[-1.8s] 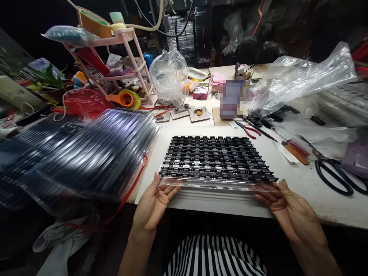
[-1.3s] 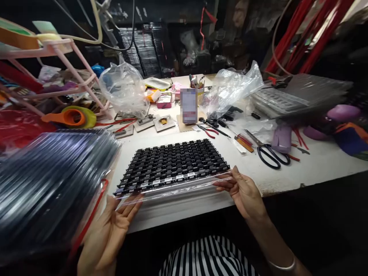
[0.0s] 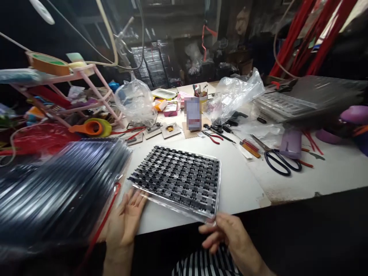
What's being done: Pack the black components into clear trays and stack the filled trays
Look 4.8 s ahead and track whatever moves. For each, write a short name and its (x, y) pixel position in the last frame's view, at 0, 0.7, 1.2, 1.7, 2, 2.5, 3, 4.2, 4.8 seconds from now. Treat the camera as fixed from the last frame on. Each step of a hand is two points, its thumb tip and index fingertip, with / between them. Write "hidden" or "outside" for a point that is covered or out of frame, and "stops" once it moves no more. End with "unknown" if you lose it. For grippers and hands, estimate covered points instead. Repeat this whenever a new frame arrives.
clear ribbed plastic tray: (179, 180) (173, 192) (174, 187) (174, 184) (180, 187) (180, 186) stops
batch of black component strips: (179, 178) (173, 190) (174, 183) (174, 182) (181, 185) stops
left hand: (127, 195)/(132, 183) (141, 210)/(137, 196) (172, 160)/(168, 148) (121, 199)/(119, 190) (130, 196)/(128, 187) (130, 183)/(133, 177) (122, 184)/(126, 177) stops
right hand: (214, 210)/(205, 222) (206, 174)/(202, 170) outside/(140, 244) (219, 175)/(217, 169) (228, 177)/(226, 175) (218, 165)/(214, 160) (232, 162)/(223, 157) (232, 163)/(223, 159) (231, 163)/(222, 160)

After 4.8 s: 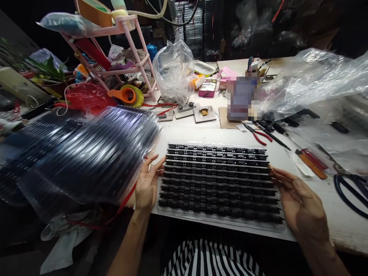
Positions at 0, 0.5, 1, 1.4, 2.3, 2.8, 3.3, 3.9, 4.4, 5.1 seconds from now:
clear ribbed plastic tray: (219, 182) (214, 182) (218, 182) (218, 181) (225, 194) stops
clear ribbed plastic tray: hidden hidden hidden hidden (96, 154) (64, 161) (92, 152) (98, 180) (177, 181) (212, 181)
batch of black component strips: (219, 181) (214, 179) (217, 180) (218, 179) (224, 190) stops
right hand: (295, 179)/(280, 170) (273, 175)/(266, 166) (280, 195)/(274, 183) (288, 207)/(280, 196) unknown

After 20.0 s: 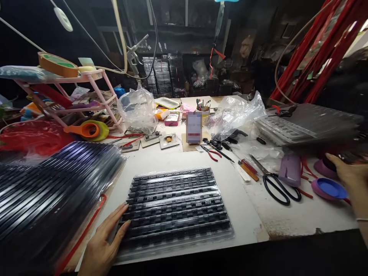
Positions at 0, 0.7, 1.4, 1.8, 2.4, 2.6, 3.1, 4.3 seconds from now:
clear ribbed plastic tray: (175, 213) (175, 213) (174, 212) (178, 245) (163, 197) (175, 209) (178, 204) (74, 179)
clear ribbed plastic tray: (175, 209) (175, 209) (174, 207) (178, 237) (162, 208) (174, 217) (178, 211) (178, 208)
batch of black component strips: (175, 210) (175, 210) (174, 209) (178, 241) (162, 205) (175, 212) (178, 206) (178, 203)
thin stick tool: hidden (309, 185) hidden hidden hidden (216, 170) hidden (236, 165)
left hand: (124, 227)/(125, 208) (123, 224)/(125, 204) (124, 224)/(129, 204) outside/(116, 248) (79, 224)/(93, 215) (118, 192)/(119, 205) (122, 220)/(124, 205) (31, 232)/(65, 226)

